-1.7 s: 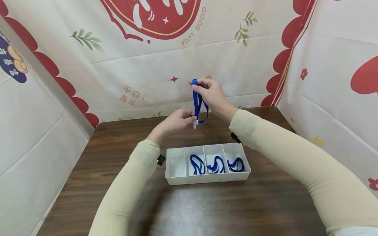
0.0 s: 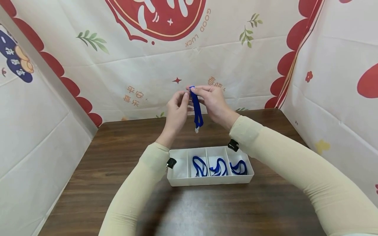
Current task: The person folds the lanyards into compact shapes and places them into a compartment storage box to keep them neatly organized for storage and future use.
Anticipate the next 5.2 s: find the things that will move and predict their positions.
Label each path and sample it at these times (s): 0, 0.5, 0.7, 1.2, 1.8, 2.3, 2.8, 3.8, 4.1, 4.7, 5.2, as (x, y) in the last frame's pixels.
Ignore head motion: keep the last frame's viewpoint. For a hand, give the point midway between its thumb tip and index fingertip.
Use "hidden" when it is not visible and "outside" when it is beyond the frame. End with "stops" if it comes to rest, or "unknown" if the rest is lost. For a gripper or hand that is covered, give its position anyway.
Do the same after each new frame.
blue lanyard with white clip: (197, 108) (196, 109) (197, 110) (194, 111) (194, 111) (198, 111) (198, 107) (196, 106) (198, 106) (202, 106) (200, 101)
left hand: (197, 94) (198, 94) (199, 94) (198, 97) (197, 90) (198, 94) (203, 96) (202, 96) (204, 97) (211, 102) (211, 102)
right hand: (195, 88) (195, 90) (196, 90) (197, 89) (197, 88) (198, 90) (197, 85) (200, 82) (198, 82) (198, 82) (198, 78)

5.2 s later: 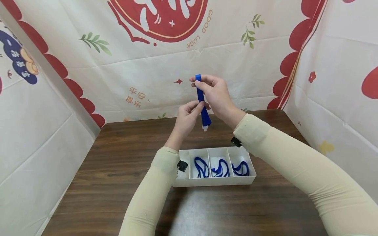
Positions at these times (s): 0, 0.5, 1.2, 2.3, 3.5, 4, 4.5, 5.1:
blue lanyard with white clip: (202, 102) (195, 100) (204, 98) (198, 99) (197, 101) (192, 113) (199, 116) (201, 116)
left hand: (212, 103) (201, 91) (205, 91) (201, 87) (202, 83) (182, 83) (199, 96) (201, 99)
right hand: (199, 80) (211, 104) (236, 93) (223, 115) (207, 119) (213, 136) (220, 143) (220, 143)

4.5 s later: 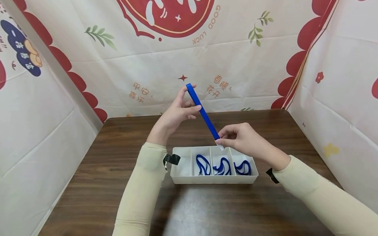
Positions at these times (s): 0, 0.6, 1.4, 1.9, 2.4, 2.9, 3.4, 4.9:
blue lanyard with white clip: (204, 113) (206, 114) (225, 115) (224, 118) (225, 113) (217, 112) (215, 115) (214, 114)
left hand: (205, 94) (206, 96) (228, 112) (229, 114) (222, 105) (220, 97) (219, 98) (218, 100)
right hand: (224, 142) (224, 142) (231, 107) (228, 112) (233, 112) (222, 123) (221, 126) (221, 127)

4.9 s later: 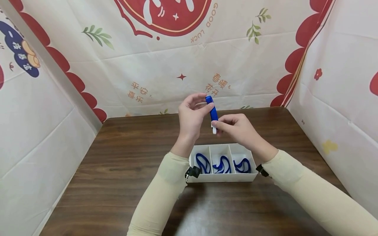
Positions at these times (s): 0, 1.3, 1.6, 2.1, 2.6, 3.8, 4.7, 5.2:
blue lanyard with white clip: (213, 112) (212, 113) (215, 112) (215, 113) (218, 111) (220, 116) (186, 140) (182, 162)
left hand: (216, 99) (218, 100) (218, 101) (220, 104) (222, 109) (222, 116) (190, 156) (182, 160)
right hand: (220, 125) (220, 127) (222, 127) (222, 128) (224, 121) (224, 116) (193, 142) (191, 163)

